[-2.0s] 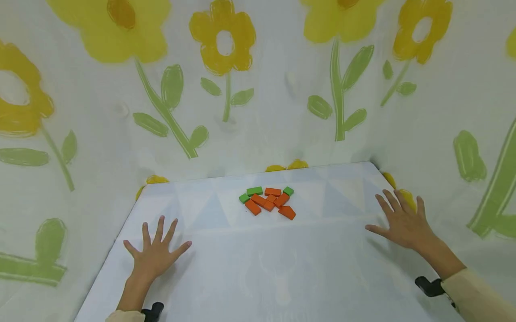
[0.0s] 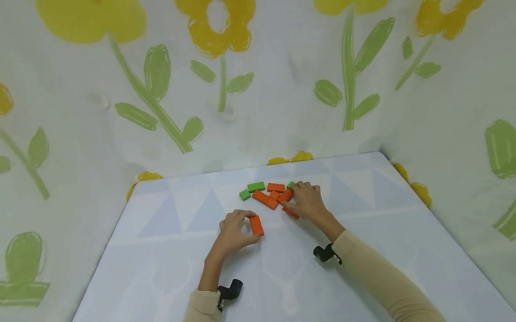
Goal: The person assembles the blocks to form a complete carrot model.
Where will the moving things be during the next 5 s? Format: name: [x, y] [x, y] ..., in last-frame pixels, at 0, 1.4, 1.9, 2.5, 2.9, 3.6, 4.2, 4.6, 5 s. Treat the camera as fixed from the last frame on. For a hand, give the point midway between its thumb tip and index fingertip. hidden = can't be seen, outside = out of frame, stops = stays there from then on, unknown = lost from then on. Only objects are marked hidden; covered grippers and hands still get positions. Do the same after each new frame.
orange rectangular block: [256, 225] [255, 237] stops
orange rectangular block: [285, 197] [278, 210] [266, 232] stops
orange rectangular block: [261, 198] [261, 198] [261, 198] [261, 198] [261, 198] [257, 201] [262, 201] [272, 209] [277, 227]
left hand: [256, 227] [254, 239] stops
right hand: [285, 198] [276, 210] [265, 236] [263, 239] [265, 216] [256, 201] [261, 203] [271, 211] [277, 230]

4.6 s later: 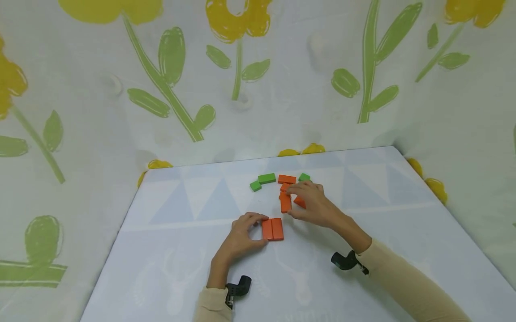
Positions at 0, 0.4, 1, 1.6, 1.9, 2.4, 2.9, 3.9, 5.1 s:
orange rectangular block: [285, 202] [290, 220] [288, 228] stops
small orange square block: [284, 196] [284, 196] [284, 196] [284, 196] [284, 196] [284, 196] [285, 196] [286, 224] [277, 244]
right hand: [285, 204] [291, 223] [288, 231] [288, 231] [287, 231] [290, 200] [283, 198] [282, 228] [275, 246]

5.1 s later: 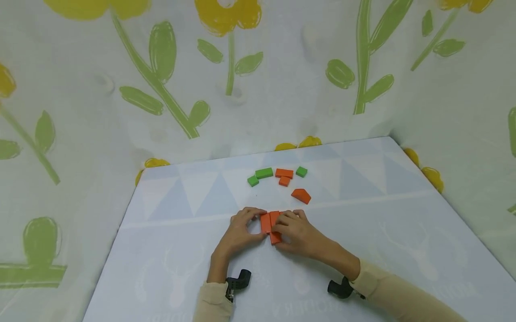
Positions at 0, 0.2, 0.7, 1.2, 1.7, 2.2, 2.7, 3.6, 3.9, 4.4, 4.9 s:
small orange square block: [285, 181] [285, 181] [285, 181] [283, 181] [286, 187] [287, 225] [287, 234] stops
right hand: [273, 240] [277, 224] [285, 181] [282, 183] [286, 190] [286, 219] [286, 237] [285, 239] [285, 227] [288, 181] [287, 173]

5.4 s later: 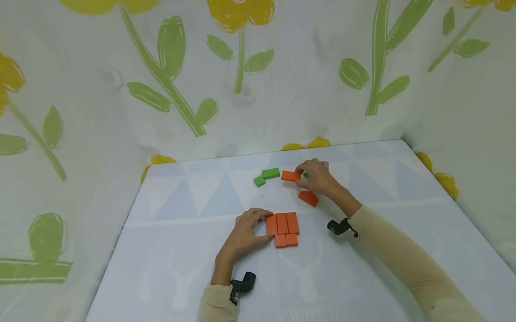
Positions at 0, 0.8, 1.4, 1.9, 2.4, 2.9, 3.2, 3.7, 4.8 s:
orange rectangular block: [291, 176] [290, 220] [289, 246] [288, 252] stops
orange triangular block: [309, 198] [309, 198] [309, 198] [309, 198] [309, 198] [307, 196] [304, 201] [304, 208] [298, 240]
right hand: [295, 179] [297, 223] [295, 249] [293, 253] [294, 244] [307, 198] [306, 202] [305, 210] [298, 244]

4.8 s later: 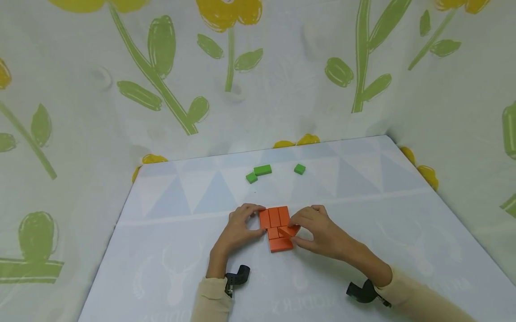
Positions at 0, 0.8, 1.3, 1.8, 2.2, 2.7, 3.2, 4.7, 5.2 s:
orange triangular block: [289, 232] [283, 251] stops
right hand: [290, 235] [283, 255] [282, 258] [281, 249] [281, 215] [273, 180] [268, 165] [278, 170] [278, 174]

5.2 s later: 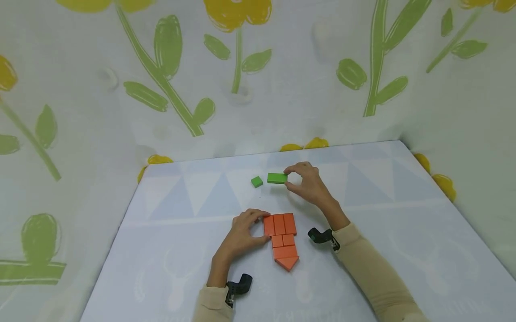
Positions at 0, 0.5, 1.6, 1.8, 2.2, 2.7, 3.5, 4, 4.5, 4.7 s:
green rectangular block: [277, 178] [277, 185] [277, 201] [277, 203] [278, 207] stops
small green square block: [256, 182] [256, 182] [256, 182] [256, 182] [256, 182] [256, 182] [256, 182] [257, 182] [260, 192] [264, 199]
right hand: [284, 179] [284, 185] [284, 200] [283, 203] [283, 207] [285, 208] [272, 181] [259, 184] [263, 191] [265, 197]

